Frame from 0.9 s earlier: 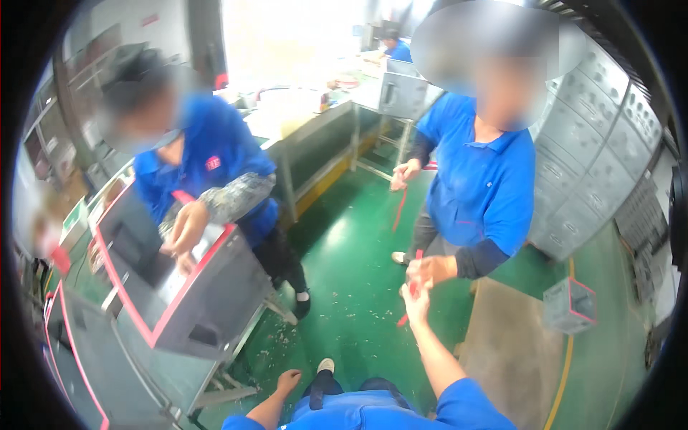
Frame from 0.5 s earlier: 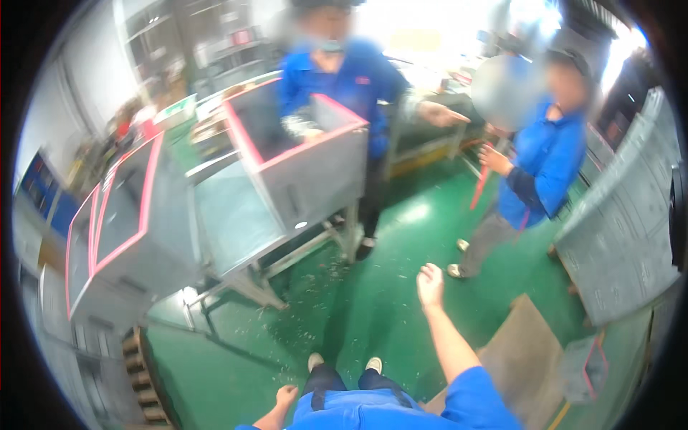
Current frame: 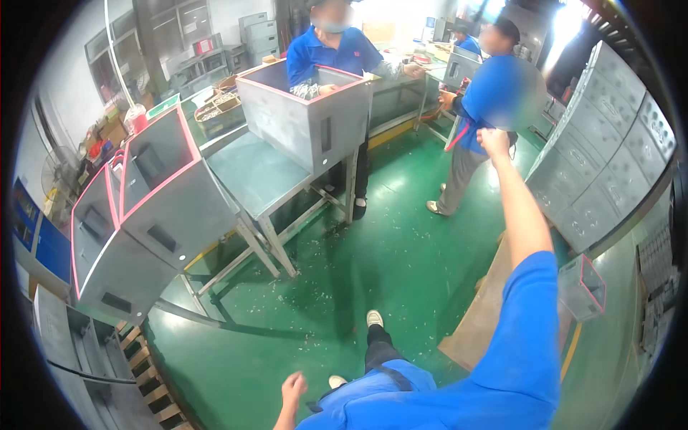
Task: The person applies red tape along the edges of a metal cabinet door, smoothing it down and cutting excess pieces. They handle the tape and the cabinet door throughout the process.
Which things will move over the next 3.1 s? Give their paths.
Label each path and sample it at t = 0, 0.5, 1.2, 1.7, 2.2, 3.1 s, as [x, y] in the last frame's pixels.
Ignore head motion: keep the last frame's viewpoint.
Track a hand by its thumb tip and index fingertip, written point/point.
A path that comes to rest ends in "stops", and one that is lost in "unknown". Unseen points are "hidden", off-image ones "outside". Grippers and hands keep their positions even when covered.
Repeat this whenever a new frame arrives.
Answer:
left hand: [300, 378]/[301, 374] [299, 409]/[298, 405] [289, 389]/[289, 385] [231, 404]/[231, 403] [151, 353]/[153, 349] [122, 328]/[126, 325]
right hand: [482, 130]/[494, 115] [508, 114]/[525, 94] [362, 301]/[366, 298] [274, 350]/[282, 345] [222, 367]/[235, 369] [161, 356]/[166, 360]

